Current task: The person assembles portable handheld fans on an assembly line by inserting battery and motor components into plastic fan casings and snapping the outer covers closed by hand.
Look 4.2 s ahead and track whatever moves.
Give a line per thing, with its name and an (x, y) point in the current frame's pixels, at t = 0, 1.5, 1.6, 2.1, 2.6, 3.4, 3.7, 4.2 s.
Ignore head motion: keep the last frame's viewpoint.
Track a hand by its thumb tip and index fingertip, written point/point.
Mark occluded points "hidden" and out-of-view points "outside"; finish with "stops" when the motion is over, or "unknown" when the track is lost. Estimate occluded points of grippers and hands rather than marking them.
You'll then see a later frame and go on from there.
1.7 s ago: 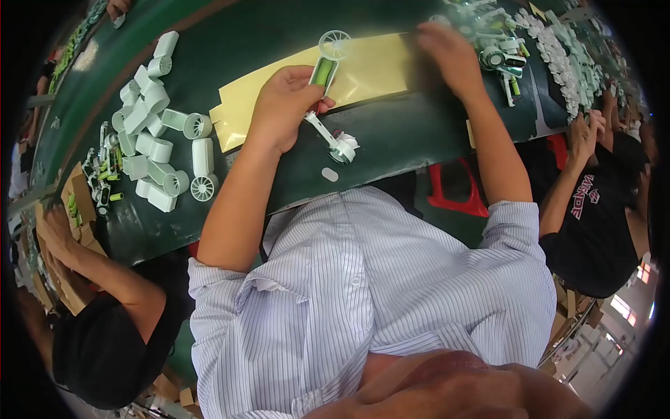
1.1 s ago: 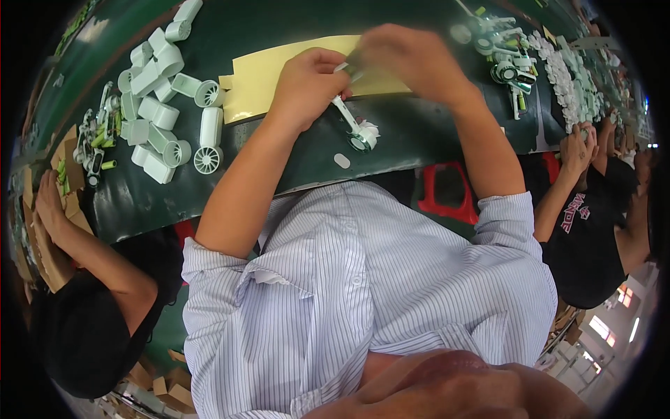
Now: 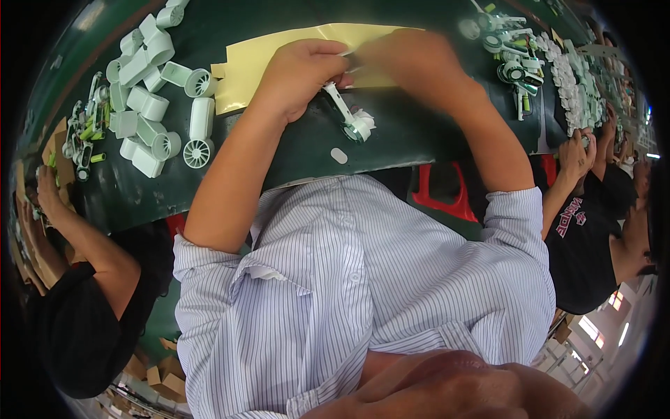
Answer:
mint green fan casing: (351, 60) (361, 33) (358, 35) (358, 37) (357, 36) (327, 16) (321, 16) (318, 14)
fan motor and cover assembly with battery: (350, 115) (348, 109) (348, 113) (352, 131) (363, 124) (345, 89) (378, 58) (424, 43)
black foam adhesive pad: hidden (355, 42) (353, 43) hidden hidden (330, 33) hidden hidden
left hand: (345, 62)/(344, 51) (346, 52)/(349, 40) (347, 52)/(348, 39) (354, 61)/(347, 52) (353, 60)/(357, 49) (298, 19)/(346, 13) (311, 24)/(339, 14) (319, 28)/(333, 15)
right hand: (379, 60)/(371, 53) (376, 31)/outside (375, 32)/outside (375, 45)/(366, 7) (372, 40)/outside (372, 79)/(334, 75) (399, 67)/(358, 58) (389, 65)/(381, 45)

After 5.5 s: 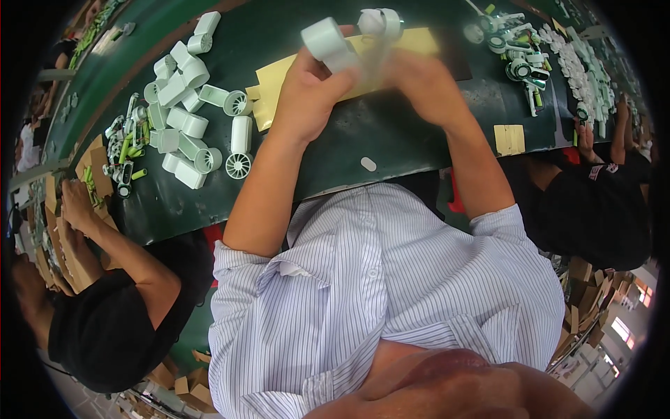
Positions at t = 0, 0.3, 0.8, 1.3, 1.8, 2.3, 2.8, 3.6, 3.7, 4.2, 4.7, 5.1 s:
mint green fan casing: (335, 50) (350, 54) (359, 59) (327, 49) (334, 51) (338, 54) (347, 57) (350, 63) (359, 66) (375, 68) (371, 68) (369, 74)
fan motor and cover assembly with battery: (378, 37) (385, 32) (385, 31) (408, 32) (404, 34) (368, 46) (372, 53) (357, 66) (362, 75) (366, 84) (362, 83) (366, 71)
left hand: (356, 67)/(349, 36) (368, 83)/(362, 35) (366, 89)/(368, 52) (351, 71)/(344, 39) (358, 74)/(350, 49) (362, 79)/(351, 51) (366, 81)/(357, 50) (354, 70)/(345, 36) (355, 79)/(350, 36) (369, 101)/(358, 48) (370, 98)/(360, 49) (355, 66)/(359, 59)
right hand: (384, 68)/(372, 60) (393, 61)/(372, 61) (383, 67)/(368, 70) (394, 69)/(384, 54) (397, 69)/(389, 52) (385, 77)/(383, 54) (390, 79)/(387, 58) (387, 78)/(380, 42) (394, 86)/(380, 46) (402, 93)/(392, 46) (399, 88)/(389, 46) (389, 95)/(384, 66)

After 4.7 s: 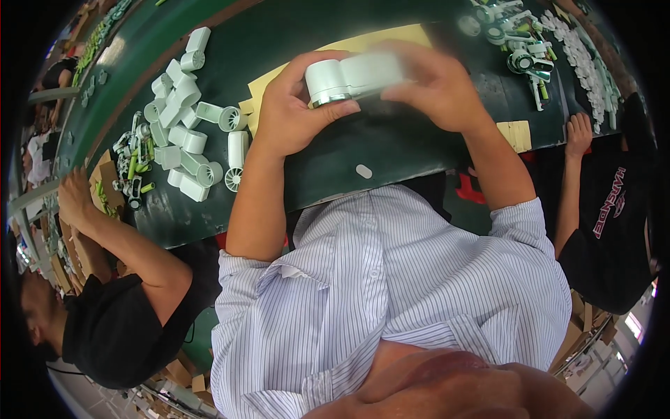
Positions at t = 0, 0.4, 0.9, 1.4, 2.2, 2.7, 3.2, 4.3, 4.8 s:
mint green fan casing: (354, 78) (353, 84) (585, 211) (643, 278) outside outside outside hidden hidden
fan motor and cover assembly with battery: (345, 94) (349, 81) (572, 262) (627, 341) outside outside outside hidden hidden
mint green fan casing: (196, 48) (196, 48) (196, 48) (196, 48) (196, 48) (196, 48) (196, 48) (308, 60) (328, 81)
fan motor and cover assembly with battery: hidden hidden hidden hidden hidden hidden hidden (363, 64) (399, 140)
left hand: (358, 107)/(344, 56) (340, 74)/(347, 65) (250, 66)/(312, 37) (338, 103)/(332, 77) (343, 112)/(336, 85) (321, 99)/(309, 68) (293, 76)/(285, 60) (308, 77)/(294, 34) (322, 92)/(320, 36)
right hand: (388, 93)/(375, 50) (378, 102)/(374, 70) (485, 219)/(508, 116) unknown

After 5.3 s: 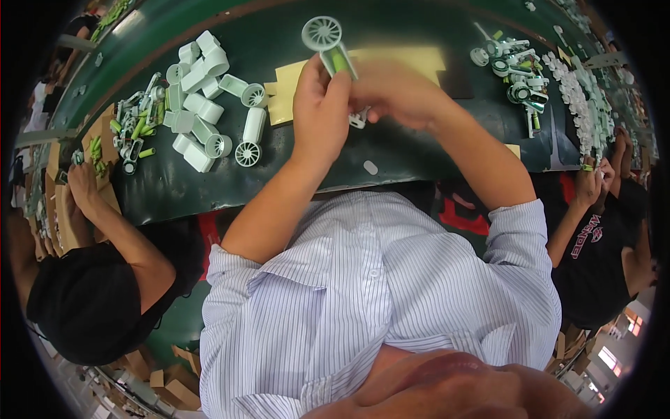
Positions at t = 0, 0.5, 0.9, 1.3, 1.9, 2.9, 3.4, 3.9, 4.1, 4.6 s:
mint green fan casing: (331, 48) (371, 48) (383, 56) (380, 73) (385, 76) (386, 85) (386, 91) (393, 83) (390, 83) (390, 89)
fan motor and cover assembly with battery: (358, 117) (355, 118) (359, 124) (363, 146) (365, 146) stops
black foam adhesive pad: hidden hidden hidden (440, 53) (435, 78) hidden hidden (395, 85) (391, 85) hidden
left hand: (345, 70)/(336, 55) (369, 73)/(354, 55) (375, 83)/(369, 69) (378, 90)/(372, 80) (381, 90)/(376, 79) (380, 95)/(385, 82) (383, 95)/(383, 83) (383, 95)/(382, 83) (383, 96)/(382, 84) (383, 84)/(383, 83)
right hand: (350, 84)/(342, 89) (370, 65)/(377, 44) (379, 63)/(375, 52) (447, 78)/(438, 63) (435, 80)/(426, 67) (399, 83)/(387, 74) (398, 86)/(387, 76) (394, 83)/(413, 46) (395, 89)/(407, 59) (391, 84)/(407, 61)

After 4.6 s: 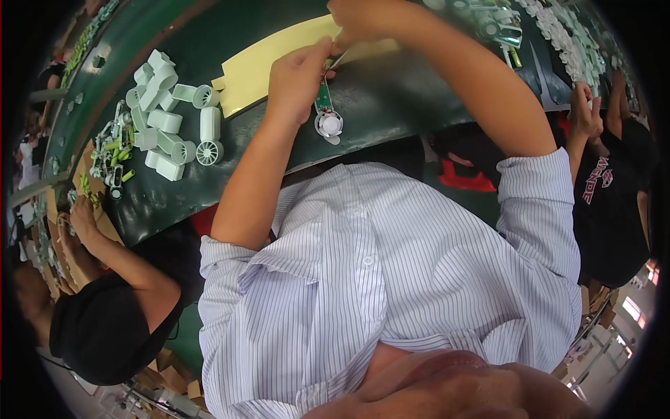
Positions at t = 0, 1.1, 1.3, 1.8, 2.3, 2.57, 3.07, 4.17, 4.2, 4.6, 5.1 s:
mint green fan casing: (337, 54) (278, 28) (272, 34) (274, 49) (319, 66) (328, 79) (278, 50) (296, 59) (297, 58) (304, 60) (287, 56)
fan motor and cover assembly with battery: (327, 114) (338, 58) (361, 52) (346, 32) (326, 21) (347, 21) (348, 12) (324, 41) (321, 41) (317, 53) (292, 53)
left hand: (328, 51)/(331, 51) (275, 56)/(292, 23) (276, 55)/(285, 22) (282, 56)/(297, 39) (317, 91)/(331, 56) (330, 96)/(341, 61) (305, 62)/(297, 36) (321, 72)/(310, 51) (321, 72)/(310, 51) (325, 76)/(306, 46) (295, 49)/(284, 43)
right hand: (336, 49)/(350, 22) (352, 59)/(322, 50) (347, 53)/(324, 40) (343, 29)/(323, 27) (340, 41)/(325, 56) (350, 41)/(332, 54) (355, 42)/(333, 35) (341, 68)/(338, 44) (341, 69)/(337, 45) (340, 78)/(343, 61) (324, 69)/(322, 42)

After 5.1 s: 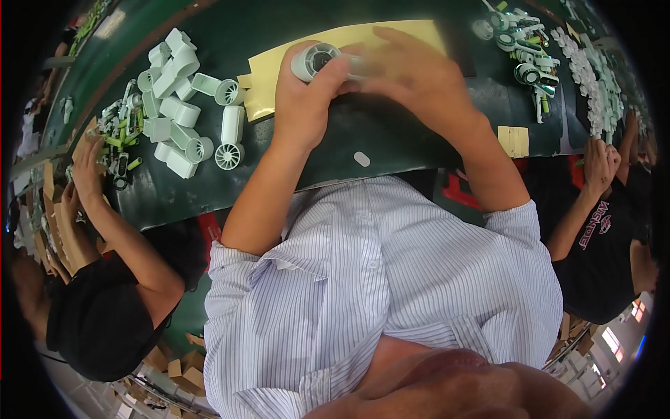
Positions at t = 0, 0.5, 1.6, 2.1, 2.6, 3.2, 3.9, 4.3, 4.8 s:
mint green fan casing: (333, 65) (350, 75) (347, 76) (348, 90) (346, 82) (351, 80) (345, 87) (347, 87) (334, 62)
fan motor and cover assembly with battery: (339, 63) (344, 92) (339, 91) (345, 108) (344, 85) (353, 74) (348, 87) (350, 86) (337, 59)
left hand: (345, 60)/(331, 47) (357, 104)/(333, 41) (357, 99)/(338, 60) (354, 116)/(342, 73) (351, 110)/(341, 56) (345, 88)/(343, 60) (339, 98)/(337, 54) (348, 101)/(343, 57) (335, 70)/(326, 27)
right hand: (372, 89)/(374, 57) (389, 95)/(373, 50) (382, 90)/(377, 54) (382, 107)/(377, 67) (384, 87)/(368, 77) (390, 71)/(365, 89) (380, 83)/(356, 99) (383, 85)/(356, 100) (376, 62)/(350, 87)

